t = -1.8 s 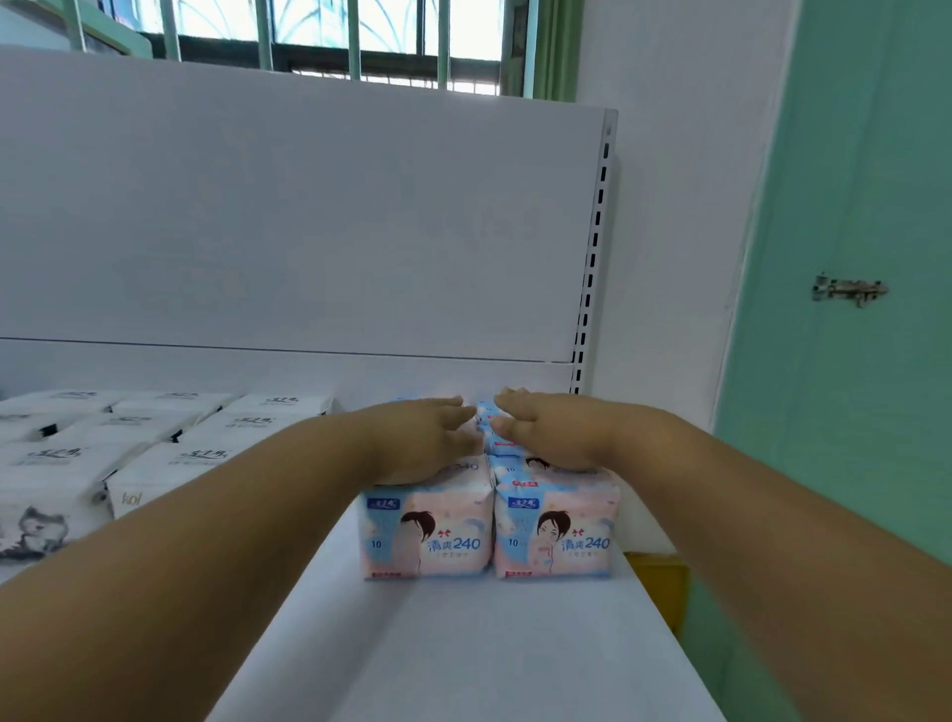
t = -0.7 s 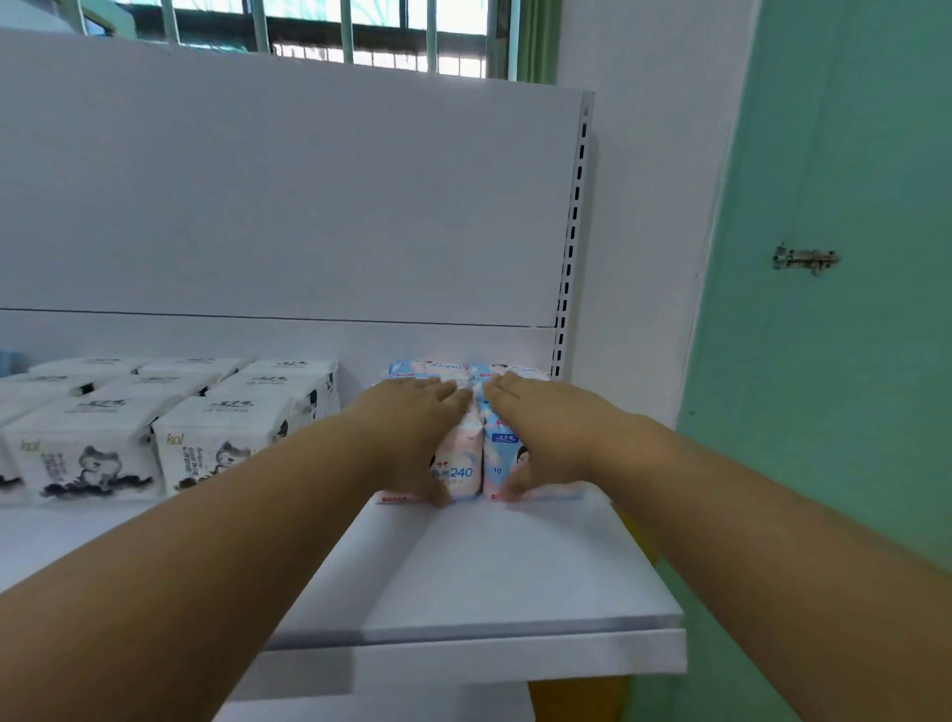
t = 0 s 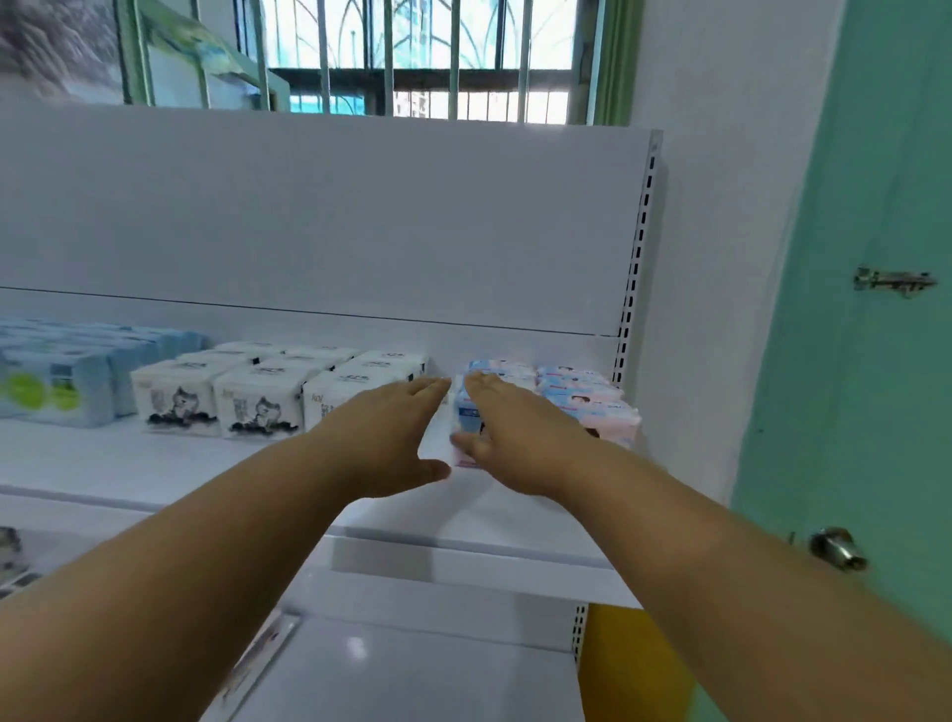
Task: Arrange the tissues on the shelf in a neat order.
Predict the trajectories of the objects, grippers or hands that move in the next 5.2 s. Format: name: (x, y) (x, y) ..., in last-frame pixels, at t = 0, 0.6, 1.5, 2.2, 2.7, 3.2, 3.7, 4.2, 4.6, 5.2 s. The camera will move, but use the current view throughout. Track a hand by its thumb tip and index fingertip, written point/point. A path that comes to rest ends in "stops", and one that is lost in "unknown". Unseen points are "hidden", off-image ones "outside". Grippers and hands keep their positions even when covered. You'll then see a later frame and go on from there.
left hand: (459, 462)/(459, 369) (352, 421)/(366, 351) (323, 368)/(346, 332) (316, 359)/(338, 336) (264, 349)/(275, 342) (286, 353)/(294, 346) (292, 354)/(298, 348) (290, 348)/(297, 334) (365, 374)/(384, 357) (368, 409)/(397, 366)
right hand: (450, 430)/(462, 369) (367, 388)/(389, 358) (430, 338)/(389, 379) (443, 333)/(418, 380) (439, 349)/(411, 375) (447, 351)/(427, 373) (446, 356)/(427, 377) (445, 351)/(445, 380) (451, 357)/(430, 385) (439, 352)/(424, 369)

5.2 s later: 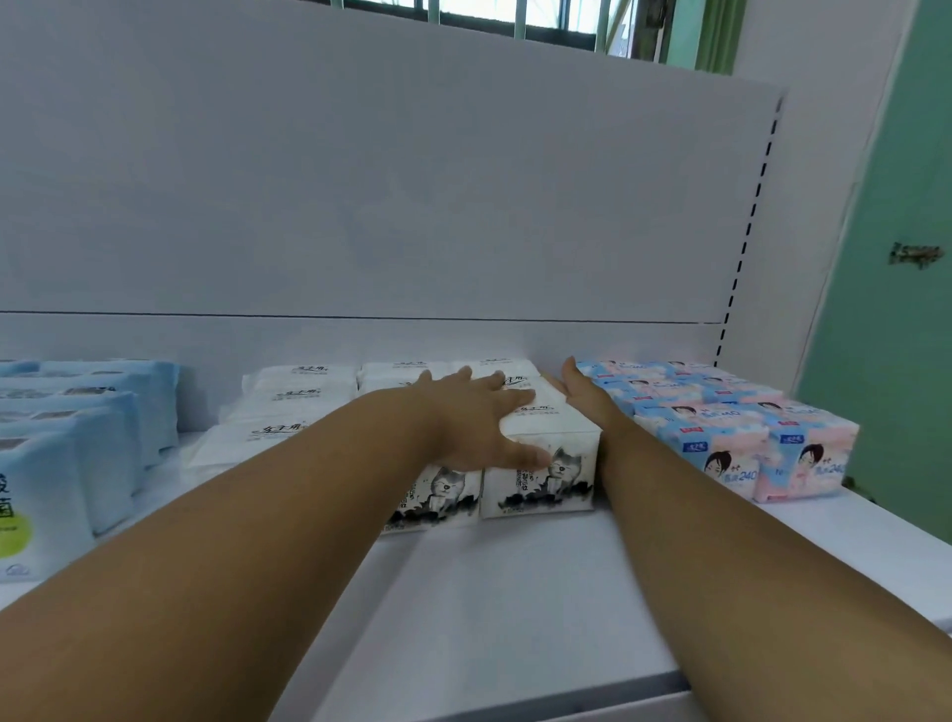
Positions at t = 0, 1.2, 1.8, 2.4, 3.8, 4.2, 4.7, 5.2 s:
left hand: (550, 459)/(532, 388) (527, 492)/(557, 387) (528, 501)/(547, 387) (430, 510)/(466, 387) (304, 454)/(289, 349) (230, 352)/(272, 391) (225, 343)/(287, 384) (240, 347)/(291, 380)
right hand: (565, 361)/(540, 384) (581, 336)/(545, 387) (530, 343)/(535, 366) (512, 501)/(478, 373) (317, 500)/(340, 367) (262, 500)/(299, 381) (282, 369)/(326, 365) (281, 375)/(330, 362)

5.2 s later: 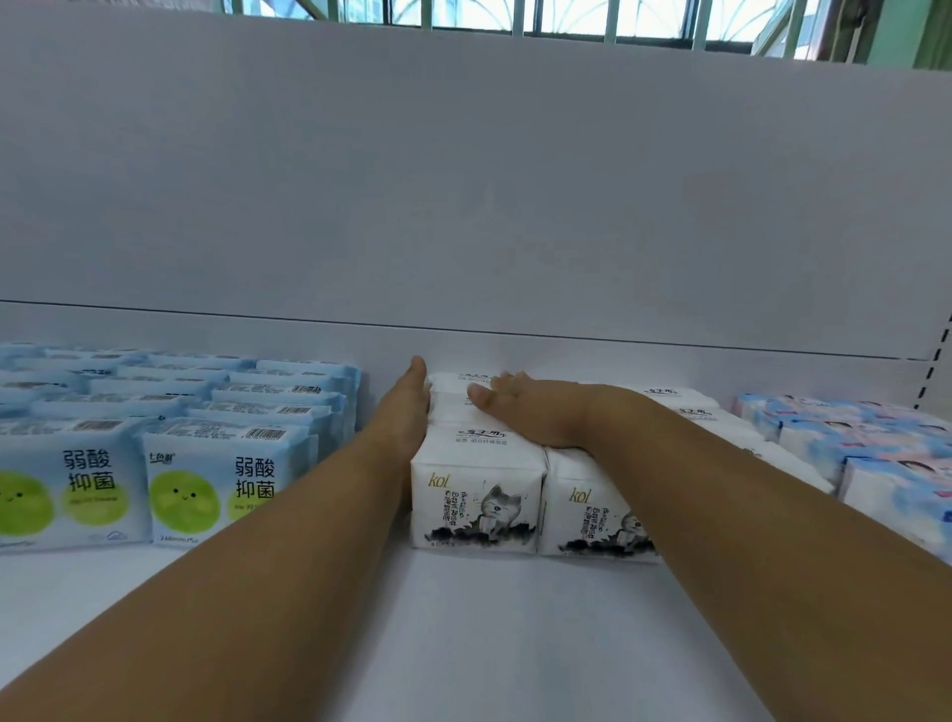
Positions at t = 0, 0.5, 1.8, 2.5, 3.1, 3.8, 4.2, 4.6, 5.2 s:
pink and blue tissue pack: hidden hidden hidden hidden hidden (936, 530) (925, 524) (920, 519) (902, 526)
left hand: (425, 358)/(461, 392) (464, 365)/(451, 350) (606, 506)/(581, 401) (673, 531)/(673, 409) outside/(917, 469) (941, 535)/(903, 460) outside/(904, 467) outside/(950, 462) outside
right hand: (466, 388)/(493, 377) (548, 365)/(553, 360) (611, 440)/(617, 389) (687, 551)/(673, 397) outside/(885, 432) outside outside outside outside

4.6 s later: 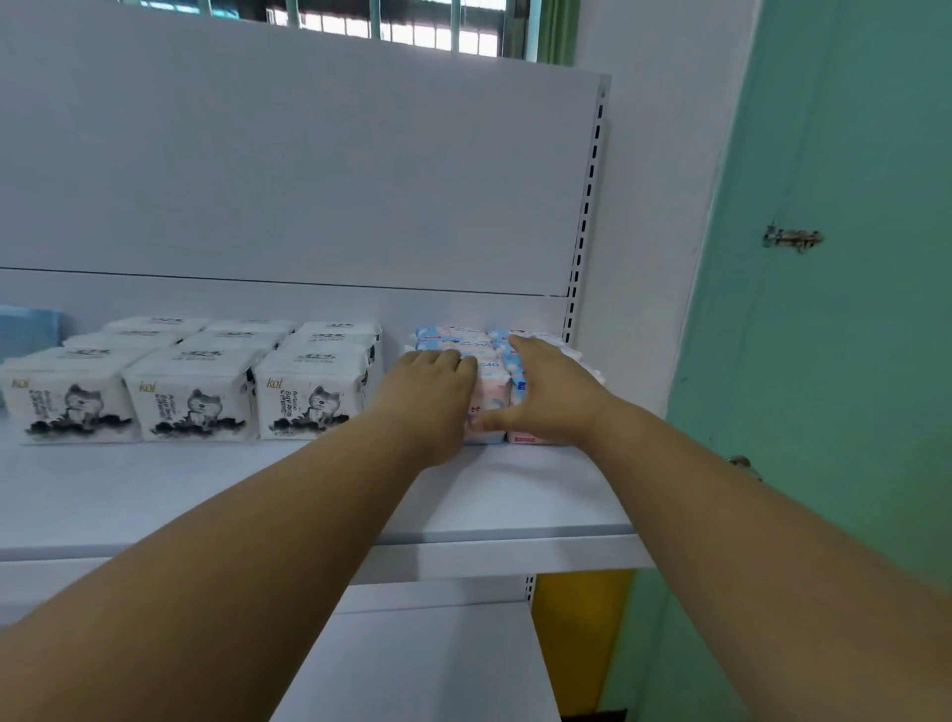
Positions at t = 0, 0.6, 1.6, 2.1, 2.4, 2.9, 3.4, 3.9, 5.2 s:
pink and blue tissue pack: (555, 402) (534, 407) hidden hidden hidden hidden hidden hidden hidden
left hand: (468, 413)/(470, 357) (352, 417)/(372, 338) outside outside outside outside outside outside outside
right hand: (468, 426)/(498, 342) (377, 403)/(376, 336) outside outside outside outside outside (9, 278)/outside (3, 285)/outside

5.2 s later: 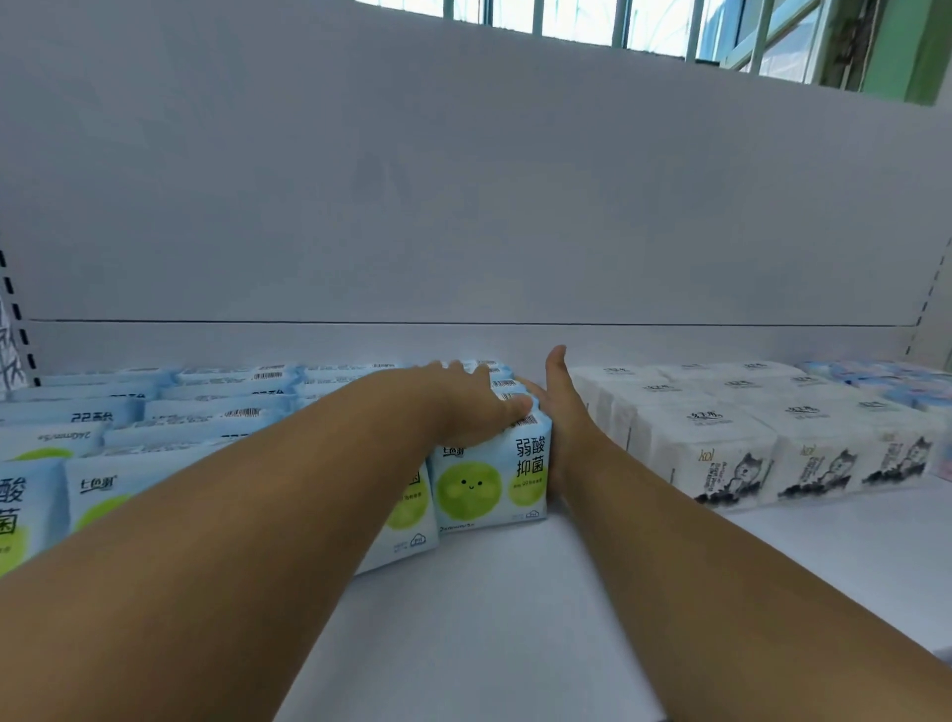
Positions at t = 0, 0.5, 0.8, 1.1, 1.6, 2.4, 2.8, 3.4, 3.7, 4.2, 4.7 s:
blue tissue pack with green smiley: (375, 511) (375, 511) (375, 511) (375, 511) (375, 511) hidden hidden hidden hidden (360, 533) (360, 521)
left hand: (525, 397)/(481, 363) (532, 377)/(483, 354) (528, 379)/(501, 365) (527, 382)/(486, 361) (522, 384)/(496, 363) (513, 398)/(525, 371) (508, 408)/(531, 378) (496, 403)/(511, 380) (524, 400)/(504, 390) (442, 537)/(472, 408) (455, 525)/(477, 389)
right hand: (559, 345)/(480, 378) (560, 346)/(482, 375) (554, 343)/(478, 377) (557, 344)/(480, 379) (553, 345)/(493, 372) (560, 353)/(487, 387) (553, 348)/(481, 384) (578, 361)/(503, 398) (571, 364)/(490, 392) (479, 438)/(491, 399) (488, 509)/(530, 369)

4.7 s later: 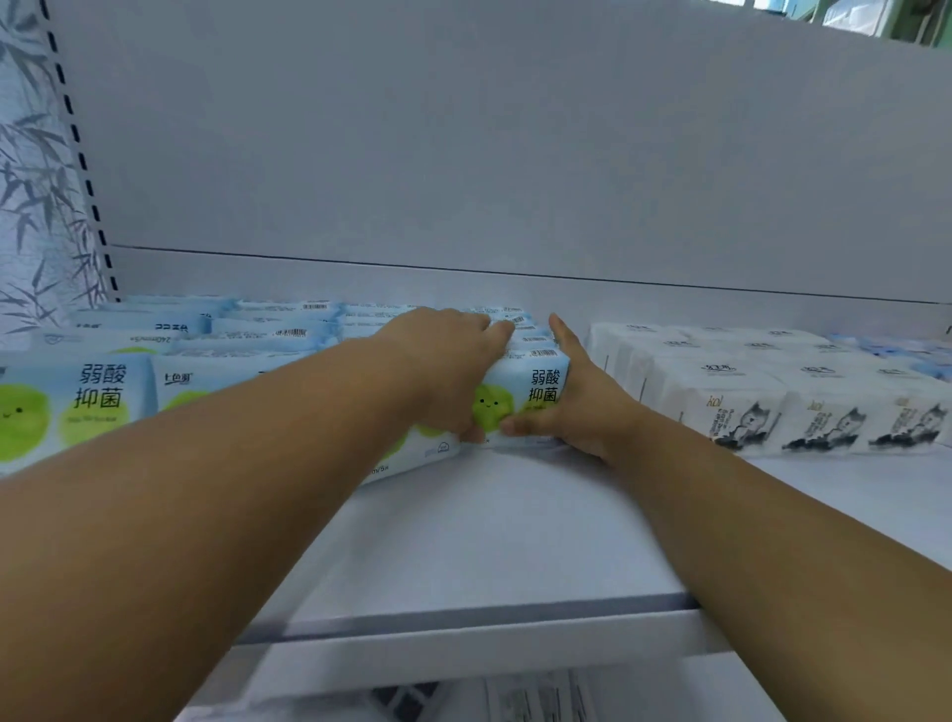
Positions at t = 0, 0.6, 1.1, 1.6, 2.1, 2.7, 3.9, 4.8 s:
blue tissue pack with green smiley: (519, 399) (504, 397) (502, 401) (502, 386) stops
blue tissue pack with green smiley: (396, 424) (394, 406) (400, 402) (392, 401) (391, 400) (392, 399) (400, 386) (400, 386)
blue tissue pack with green smiley: (223, 390) (223, 390) (223, 390) (223, 390) (223, 390) (223, 390) (233, 409) (242, 393)
left hand: (476, 444)/(503, 329) (380, 456)/(394, 342) (385, 450)/(410, 334) (365, 429)/(384, 324) (386, 406)/(426, 307) (417, 417)/(435, 327) (220, 442)/(265, 312) (191, 439)/(191, 288)
right hand: (505, 436)/(554, 316) (471, 427)/(472, 316) (431, 443)/(435, 304) (394, 431)/(395, 309) (459, 445)/(446, 307) (487, 449)/(484, 331) (250, 448)/(256, 308) (220, 437)/(238, 299)

